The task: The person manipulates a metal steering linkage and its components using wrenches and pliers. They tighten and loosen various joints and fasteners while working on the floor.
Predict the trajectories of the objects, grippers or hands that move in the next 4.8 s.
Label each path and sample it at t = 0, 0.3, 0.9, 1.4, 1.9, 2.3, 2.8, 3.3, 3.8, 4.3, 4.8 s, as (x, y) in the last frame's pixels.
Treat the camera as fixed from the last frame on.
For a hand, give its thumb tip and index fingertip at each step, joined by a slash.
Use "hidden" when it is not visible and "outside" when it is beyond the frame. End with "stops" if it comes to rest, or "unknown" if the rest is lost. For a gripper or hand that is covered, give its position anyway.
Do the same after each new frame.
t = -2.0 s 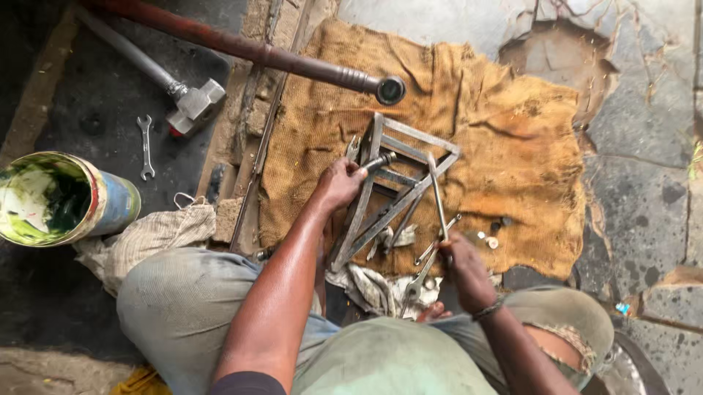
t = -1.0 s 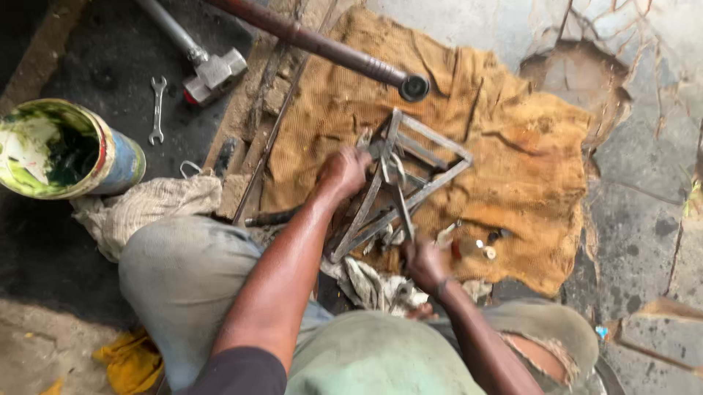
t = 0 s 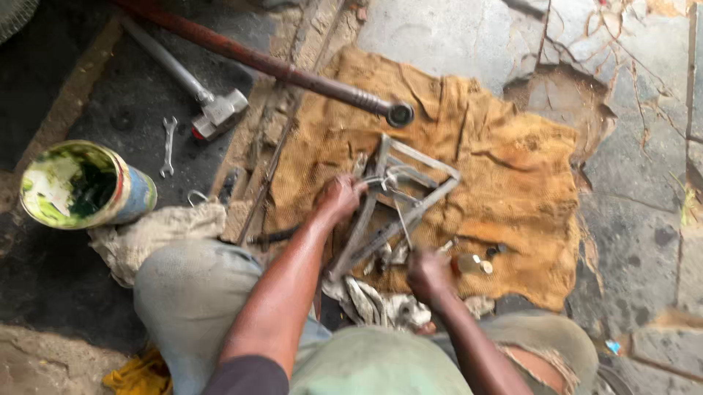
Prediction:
black rubber hose with metal end fittings: (310, 222) (317, 219) (308, 211) (313, 213) (309, 212) (315, 227) (361, 194) (378, 290) (381, 309) (364, 313) (371, 326)
large open-ended steel wrench: (403, 225) (447, 197) (399, 213) (685, 214) (670, 115) (426, 261) (420, 233) (420, 251) stops
left hand: (359, 181)/(355, 182) (360, 179)/(357, 183) (366, 178)/(363, 172) (362, 173)/(362, 169) (363, 184)/(361, 178) (363, 181)/(355, 182) (389, 188)/(394, 182) (416, 297)/(407, 276) (432, 319)/(427, 309) (414, 306)/(406, 299) (411, 350)/(408, 346)
right hand: (431, 255)/(424, 249) (431, 232)/(429, 232) (411, 252)/(418, 254) (602, 244)/(605, 209) (556, 279)/(544, 258) (401, 266)/(400, 262) (421, 240)/(427, 238) (474, 259)/(468, 272) (437, 303)/(454, 314) (425, 282)/(428, 299) (411, 323)/(430, 324)

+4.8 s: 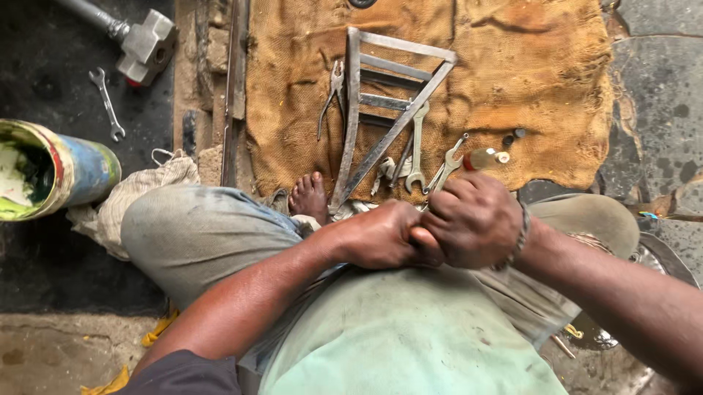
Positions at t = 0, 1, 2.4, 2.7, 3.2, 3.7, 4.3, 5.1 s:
black rubber hose with metal end fittings: (379, 239) (374, 232) (367, 233) (366, 234) (369, 234) (370, 234) (368, 234) (358, 231)
left hand: (428, 254)/(425, 250) (430, 247)/(422, 235) (426, 225)/(428, 214) (420, 215)/(420, 217) (422, 221)/(420, 220) (418, 220)/(420, 218) (412, 218)/(419, 221) (416, 211)/(418, 207)
right hand: (418, 227)/(442, 223) (430, 194)/(441, 215) (441, 215)/(439, 233) (448, 225)/(449, 239) (443, 235)/(438, 235) (444, 237)/(438, 220) (441, 234)/(436, 205) (427, 224)/(436, 232)

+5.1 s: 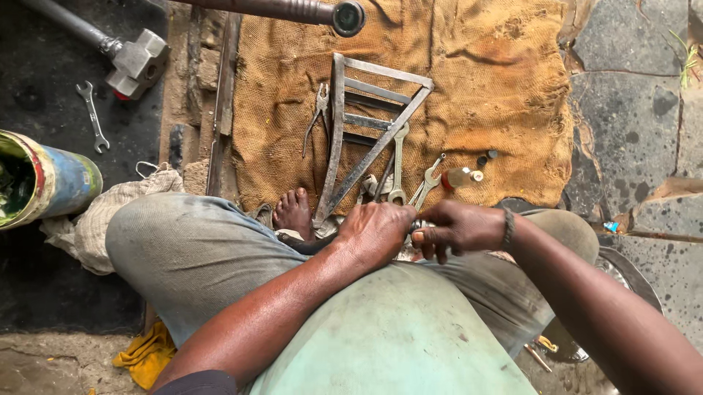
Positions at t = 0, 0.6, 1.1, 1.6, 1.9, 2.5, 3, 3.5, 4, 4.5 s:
black rubber hose with metal end fittings: (346, 244) (348, 225) (351, 212) (362, 201) (374, 201) (405, 207) (420, 209) (416, 197) (405, 200) (403, 197)
left hand: (402, 225)/(404, 221) (408, 228)/(403, 215) (408, 193)/(404, 184) (356, 126)/(365, 114) (327, 117)/(352, 105) (337, 122)/(339, 122) (342, 141)/(341, 137) (386, 170)/(377, 171) (390, 176)/(376, 174) (380, 174)/(368, 171)
right hand: (414, 237)/(422, 246) (414, 204)/(410, 194) (415, 190)/(414, 169) (363, 221)/(359, 211) (379, 224)/(384, 233) (401, 219)/(407, 216) (414, 217)/(414, 198) (402, 182)/(402, 195) (399, 201)/(404, 192) (389, 192)/(398, 184)

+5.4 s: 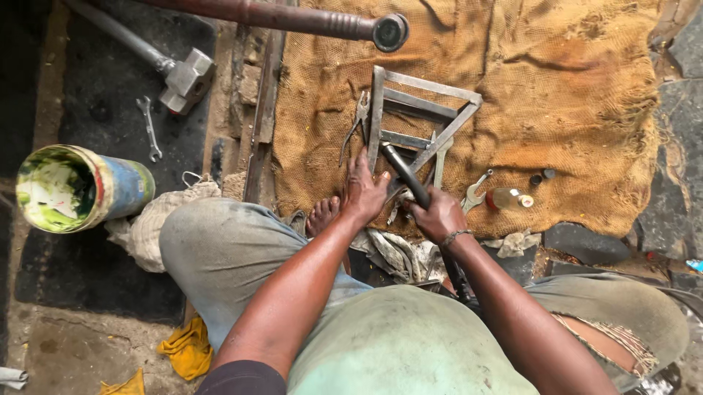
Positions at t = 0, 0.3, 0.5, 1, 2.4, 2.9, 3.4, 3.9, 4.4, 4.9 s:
black rubber hose with metal end fittings: (435, 219) (445, 204) (460, 193) (465, 170) (434, 191) (442, 196) (414, 209) (369, 204) (347, 205) (357, 202)
left hand: (387, 177)/(359, 147) (382, 176)/(361, 142) (381, 173)/(369, 140) (382, 169)/(366, 138) (374, 162)/(357, 143) (413, 156)/(398, 148) (421, 166)/(425, 145) (410, 164)/(410, 142) (371, 144)/(367, 135) (385, 160)/(374, 148)
right hand: (412, 201)/(422, 200) (417, 190)/(428, 183) (428, 177)/(438, 165) (434, 163)/(450, 175) (403, 171)/(416, 172) (425, 183)/(431, 188) (412, 204)/(403, 204) (453, 178)/(447, 171) (440, 195)/(437, 198) (402, 199)/(415, 194)

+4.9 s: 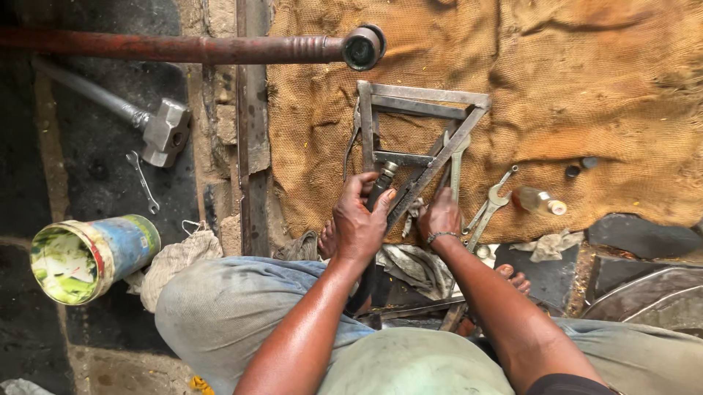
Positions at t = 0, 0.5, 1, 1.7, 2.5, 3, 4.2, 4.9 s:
black rubber hose with metal end fittings: (366, 247) (369, 243) (383, 230) (386, 234) (415, 218) (411, 221) (405, 215) (405, 215)
steel chisel: (440, 187) (445, 186) (458, 234) (432, 229) (422, 213) (421, 222) (412, 187) (357, 159)
left hand: (391, 194)/(377, 180) (394, 198)/(384, 181) (395, 188)/(386, 180) (397, 192)/(385, 183) (402, 195)/(379, 164) (398, 189)/(382, 164) (410, 176)/(410, 162) (380, 155)/(373, 147)
right hand: (425, 208)/(439, 200) (439, 203)/(442, 201) (478, 272)/(478, 241) (456, 262)/(452, 234) (444, 243)/(439, 213) (436, 254)/(433, 222) (430, 174)/(434, 169) (446, 196)/(464, 194)

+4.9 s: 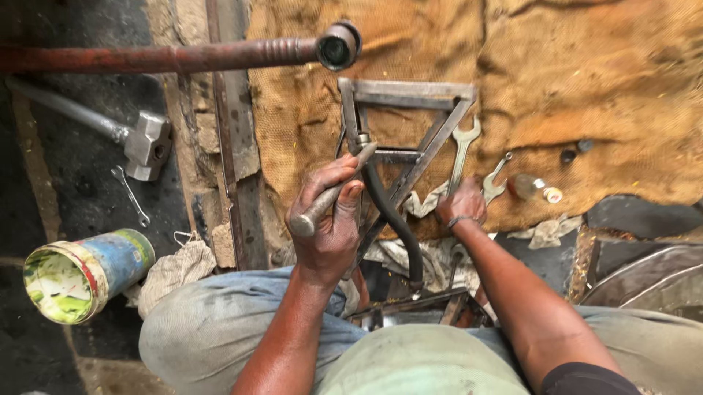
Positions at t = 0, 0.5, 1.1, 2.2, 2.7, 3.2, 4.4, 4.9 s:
black rubber hose with metal end fittings: (391, 216) (436, 232) (434, 242) (398, 254) (398, 250) (399, 250) (384, 254) (384, 254)
large open-ended steel wrench: (457, 170) (450, 205) (434, 235) (420, 259) (420, 252) (421, 249) (487, 259) hidden
steel chisel: (333, 191) (351, 184) (282, 231) (340, 213) (364, 200) (361, 173) (376, 163) (386, 145)
left hand: (359, 184)/(351, 174) (368, 176)/(366, 166) (302, 228)/(303, 210) (371, 209)/(368, 199) (397, 199)/(384, 195) (384, 169)/(374, 173) (405, 171)/(386, 158) (388, 141)/(392, 139)
right hand: (445, 196)/(463, 192) (428, 214)/(431, 210) (426, 241)/(432, 236) (395, 242)/(419, 239) (392, 248)/(414, 243) (394, 249)/(415, 244) (483, 269)/(484, 260) (502, 249)/(513, 237)

